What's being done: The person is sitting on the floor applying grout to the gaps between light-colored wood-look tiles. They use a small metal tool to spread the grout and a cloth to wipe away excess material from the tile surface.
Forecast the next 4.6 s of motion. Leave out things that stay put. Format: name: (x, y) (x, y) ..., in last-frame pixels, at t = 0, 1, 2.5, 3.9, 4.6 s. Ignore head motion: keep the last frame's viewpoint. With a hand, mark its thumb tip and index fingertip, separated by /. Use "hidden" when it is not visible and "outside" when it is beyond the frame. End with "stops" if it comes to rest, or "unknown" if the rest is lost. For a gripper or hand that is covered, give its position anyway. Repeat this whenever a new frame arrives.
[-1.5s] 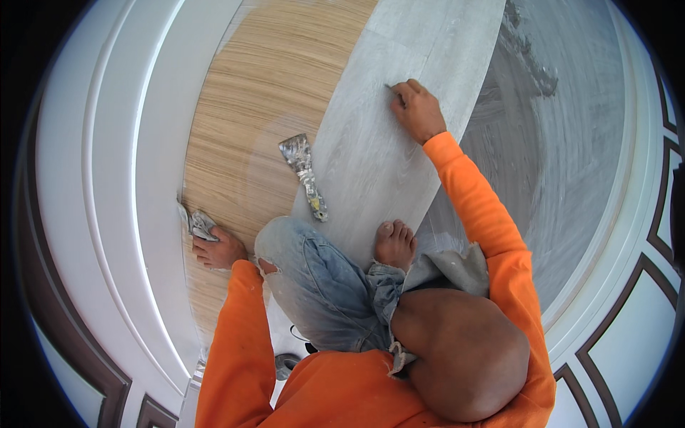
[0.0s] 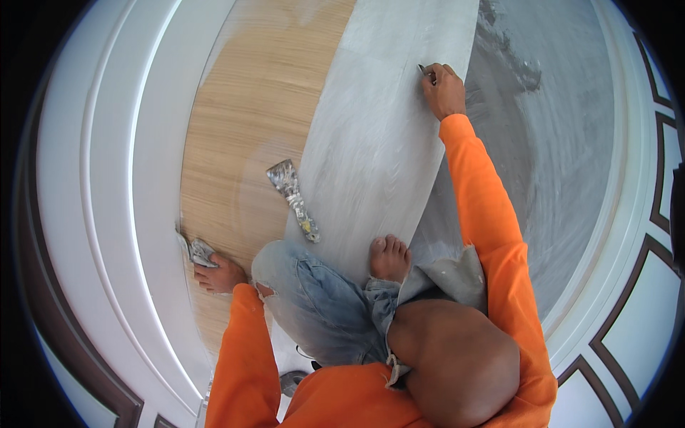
small metal blade tool with black handle: (426, 73) (437, 36) (439, 34) (433, 38) (432, 42)
right hand: (427, 78)/(428, 72) (441, 40)/(438, 34) (440, 40)/(439, 34) (435, 42)/(435, 38) (438, 45)/(437, 39)

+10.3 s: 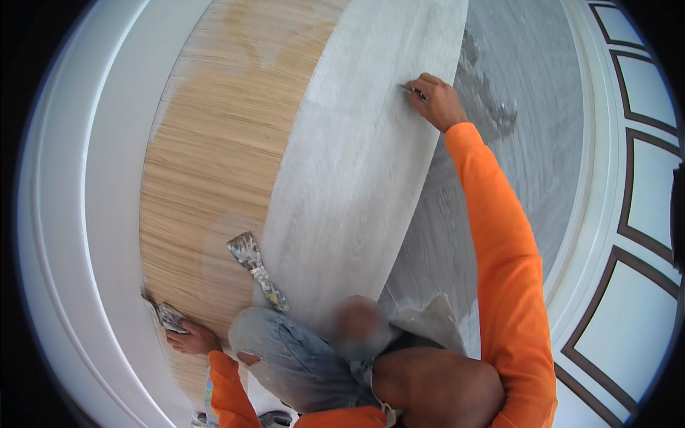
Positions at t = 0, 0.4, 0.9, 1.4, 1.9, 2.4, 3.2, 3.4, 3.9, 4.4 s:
small metal blade tool with black handle: (412, 92) (412, 87) (414, 82) (414, 88) (406, 114) (406, 107) (407, 106) (409, 108) (399, 111) (396, 121)
crumpled gray cloth: (169, 317) (169, 315) (168, 315) (169, 314) (169, 315) (169, 314) (168, 314) (167, 314) (165, 314) (159, 291)
left hand: (179, 320)/(165, 327) (179, 319)/(166, 326) (177, 319)/(165, 326) (178, 318)/(164, 325) (179, 317)/(164, 325) (178, 318)/(164, 325) (178, 317)/(165, 324) (178, 317)/(164, 325) (175, 316)/(161, 324) (167, 300)/(151, 300)
right hand: (416, 96)/(411, 87) (418, 94)/(413, 85) (417, 90)/(412, 80) (417, 90)/(412, 81) (413, 119)/(409, 109) (411, 116)/(408, 105) (411, 116)/(408, 106) (410, 116)/(407, 107) (409, 116)/(407, 108) (402, 122)/(400, 116)

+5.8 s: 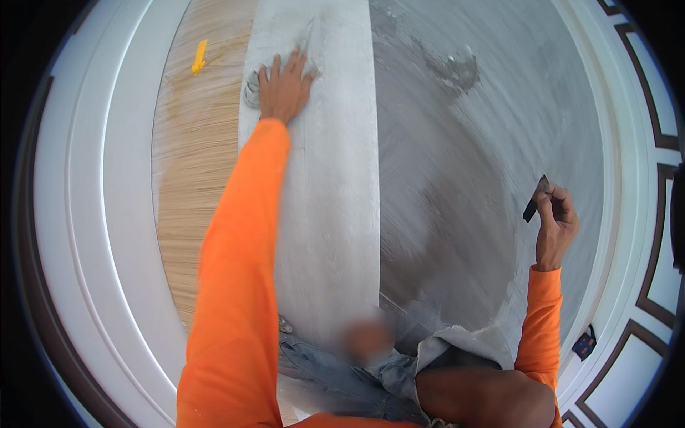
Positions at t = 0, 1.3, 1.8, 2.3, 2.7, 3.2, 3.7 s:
small metal blade tool with black handle: (536, 198) (513, 205) (492, 198) (498, 187) (422, 204) (338, 165) (332, 169)
crumpled gray cloth: (270, 81) (303, 180) (253, 136) (408, 237) (211, 152) (189, 172) (189, 174)
left hand: (319, 77)/(310, 56) (336, 187)/(323, 157) (308, 133)/(286, 105) (427, 259)/(437, 231) (233, 140)/(214, 125) (203, 159)/(186, 151) (203, 158)/(187, 150)
right hand: (543, 194)/(543, 190) (519, 197)/(518, 192) (505, 188)/(501, 182) (511, 171)/(506, 166) (424, 189)/(422, 189) (343, 170)/(339, 161) (341, 172)/(331, 162)

